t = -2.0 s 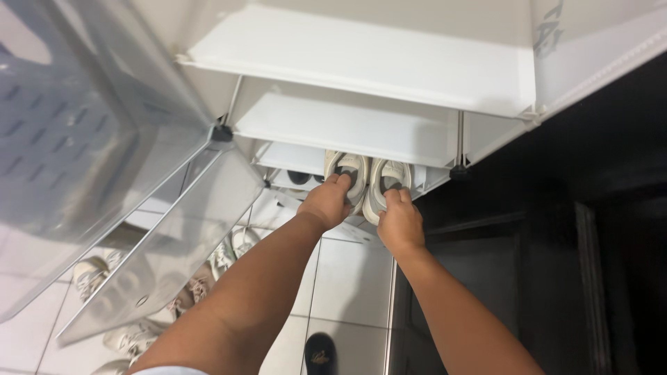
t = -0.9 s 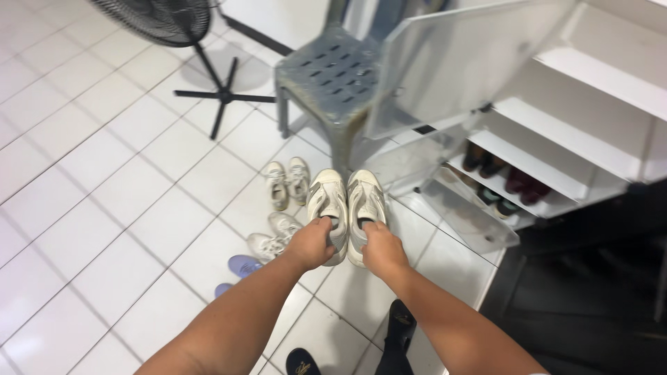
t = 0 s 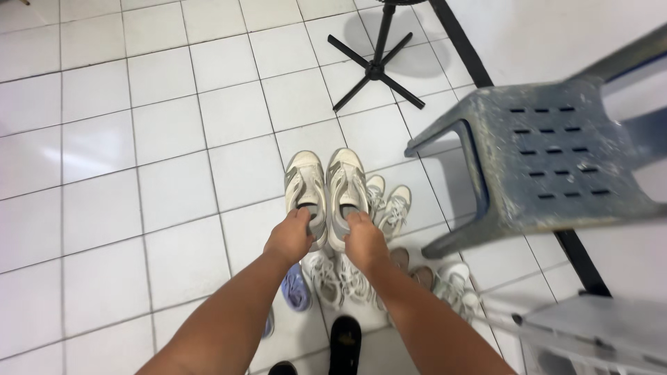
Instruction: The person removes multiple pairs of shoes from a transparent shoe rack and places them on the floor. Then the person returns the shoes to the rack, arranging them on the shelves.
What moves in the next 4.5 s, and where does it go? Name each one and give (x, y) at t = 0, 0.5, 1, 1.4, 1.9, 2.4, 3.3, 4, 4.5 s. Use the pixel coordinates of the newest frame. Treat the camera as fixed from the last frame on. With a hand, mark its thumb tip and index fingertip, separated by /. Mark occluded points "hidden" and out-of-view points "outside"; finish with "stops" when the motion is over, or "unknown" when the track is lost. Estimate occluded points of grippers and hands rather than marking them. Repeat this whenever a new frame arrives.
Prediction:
cream and grey sneaker: (347, 194) (346, 194) (338, 205) (327, 199) stops
left hand: (313, 239)/(307, 220) (311, 218)/(308, 207) (314, 231)/(309, 215) (326, 222)/(321, 199) (354, 247)/(358, 212) (461, 356)/(489, 318) outside outside outside
right hand: (347, 235)/(349, 219) (344, 217)/(345, 205) (338, 238)/(341, 218) (346, 226)/(357, 202) (375, 242)/(399, 214) (494, 352)/(537, 335) outside outside outside

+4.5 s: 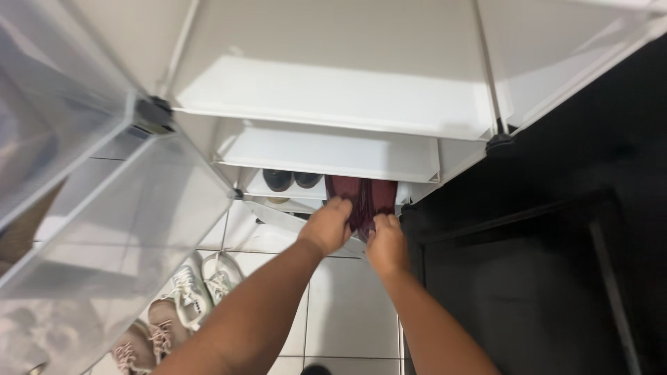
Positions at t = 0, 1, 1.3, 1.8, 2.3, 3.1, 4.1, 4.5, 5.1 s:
burgundy loafer with gold buckle: (344, 195) (227, 343) outside outside outside stops
burgundy loafer with gold buckle: (379, 198) (283, 326) (258, 364) (251, 359) outside stops
black loafer with gold buckle: (277, 179) (277, 179) (277, 179) (277, 179) (277, 179) (278, 151) outside outside outside
black loafer with gold buckle: (306, 179) (306, 179) (306, 179) (306, 179) (306, 179) (305, 156) outside outside outside
left hand: (346, 226)/(346, 214) outside outside outside (251, 342)/(239, 306) (278, 175)/(277, 157) outside outside outside
right hand: (372, 230)/(374, 220) outside outside outside (284, 335)/(286, 300) (307, 178)/(309, 147) outside outside outside

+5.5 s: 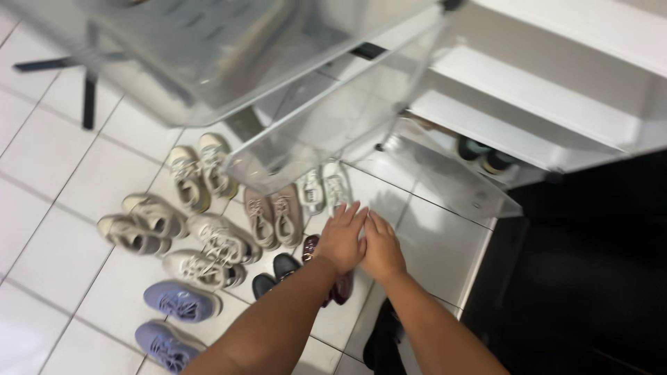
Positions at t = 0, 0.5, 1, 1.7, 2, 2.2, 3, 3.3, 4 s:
black sneaker with teal heel: (471, 149) (471, 149) (471, 149) (471, 149) (471, 149) (471, 149) (495, 148) (495, 168) (309, 247)
black sneaker with teal heel: (498, 161) (498, 161) (498, 161) (498, 161) (498, 161) (539, 164) (530, 168) (537, 183) (396, 198)
translucent shoe rack door: (450, 172) (450, 172) (435, 184) (418, 154) stops
left hand: (362, 241)/(365, 208) (467, 212)/(468, 181) (472, 222)/(471, 197) (427, 198)/(437, 179) (454, 184)/(466, 161) (493, 176)/(503, 144) (503, 160)/(505, 153) (504, 186)/(508, 175) (318, 299)/(314, 280)
right hand: (363, 241)/(365, 214) (473, 221)/(487, 192) (489, 249)/(491, 241) (455, 203)/(459, 194) (502, 175)/(518, 154) (515, 169)/(546, 143) (523, 176)/(538, 166) (528, 206)/(543, 197) (399, 258)/(395, 227)

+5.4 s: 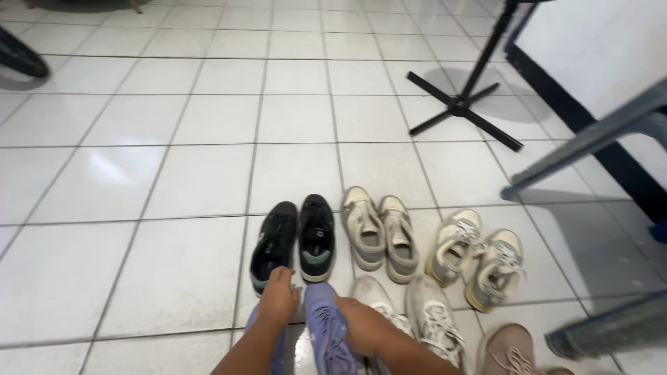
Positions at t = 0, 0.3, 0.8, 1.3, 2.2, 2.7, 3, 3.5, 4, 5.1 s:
left hand: (294, 288)/(292, 270) (374, 294)/(377, 270) outside outside outside outside outside outside outside outside
right hand: (349, 329)/(337, 291) (401, 331)/(404, 281) outside outside outside outside outside outside unknown

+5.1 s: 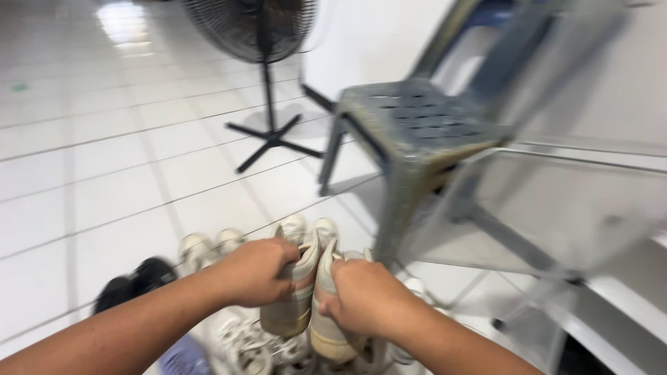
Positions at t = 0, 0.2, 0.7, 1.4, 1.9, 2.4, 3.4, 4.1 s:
beige and pink sneaker: (292, 283) (229, 289) (38, 372) outside outside hidden hidden hidden
beige and pink sneaker: (339, 297) (275, 291) (121, 341) outside outside hidden hidden hidden
left hand: (292, 289)/(291, 270) (235, 296)/(229, 279) outside outside (198, 307)/(194, 287) (328, 282)/(326, 253) outside outside
right hand: (323, 308)/(341, 286) (266, 310)/(285, 286) (131, 365)/(143, 336) outside/(78, 366) (225, 301)/(221, 260) (349, 286)/(360, 247) outside outside

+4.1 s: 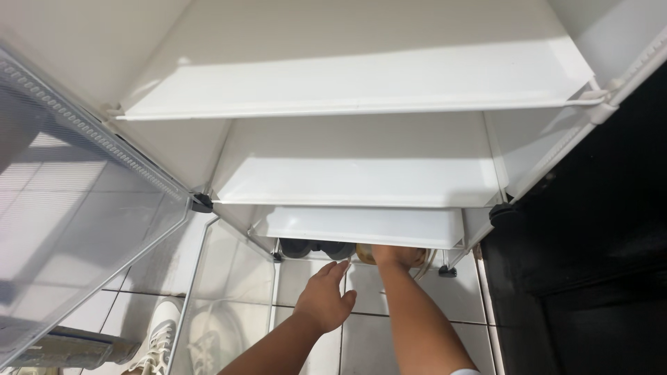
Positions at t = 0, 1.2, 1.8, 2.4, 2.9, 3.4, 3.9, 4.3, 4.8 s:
khaki lace-up shoe with gum sole: (369, 254) (373, 269) (364, 296) (361, 310) outside outside outside hidden hidden
khaki lace-up shoe with gum sole: (411, 257) (426, 271) (412, 302) (406, 328) outside outside (407, 356) stops
left hand: (351, 296)/(342, 264) (354, 294)/(342, 266) (365, 329)/(359, 333) (357, 372)/(354, 355) outside outside (294, 359)/(291, 312) (288, 310)/(280, 273) (293, 306)/(281, 269)
right hand: (380, 223)/(398, 224) (382, 258)/(391, 252) (375, 348)/(370, 332) outside outside outside (310, 345)/(313, 315) (298, 264)/(299, 239) (310, 255)/(307, 243)

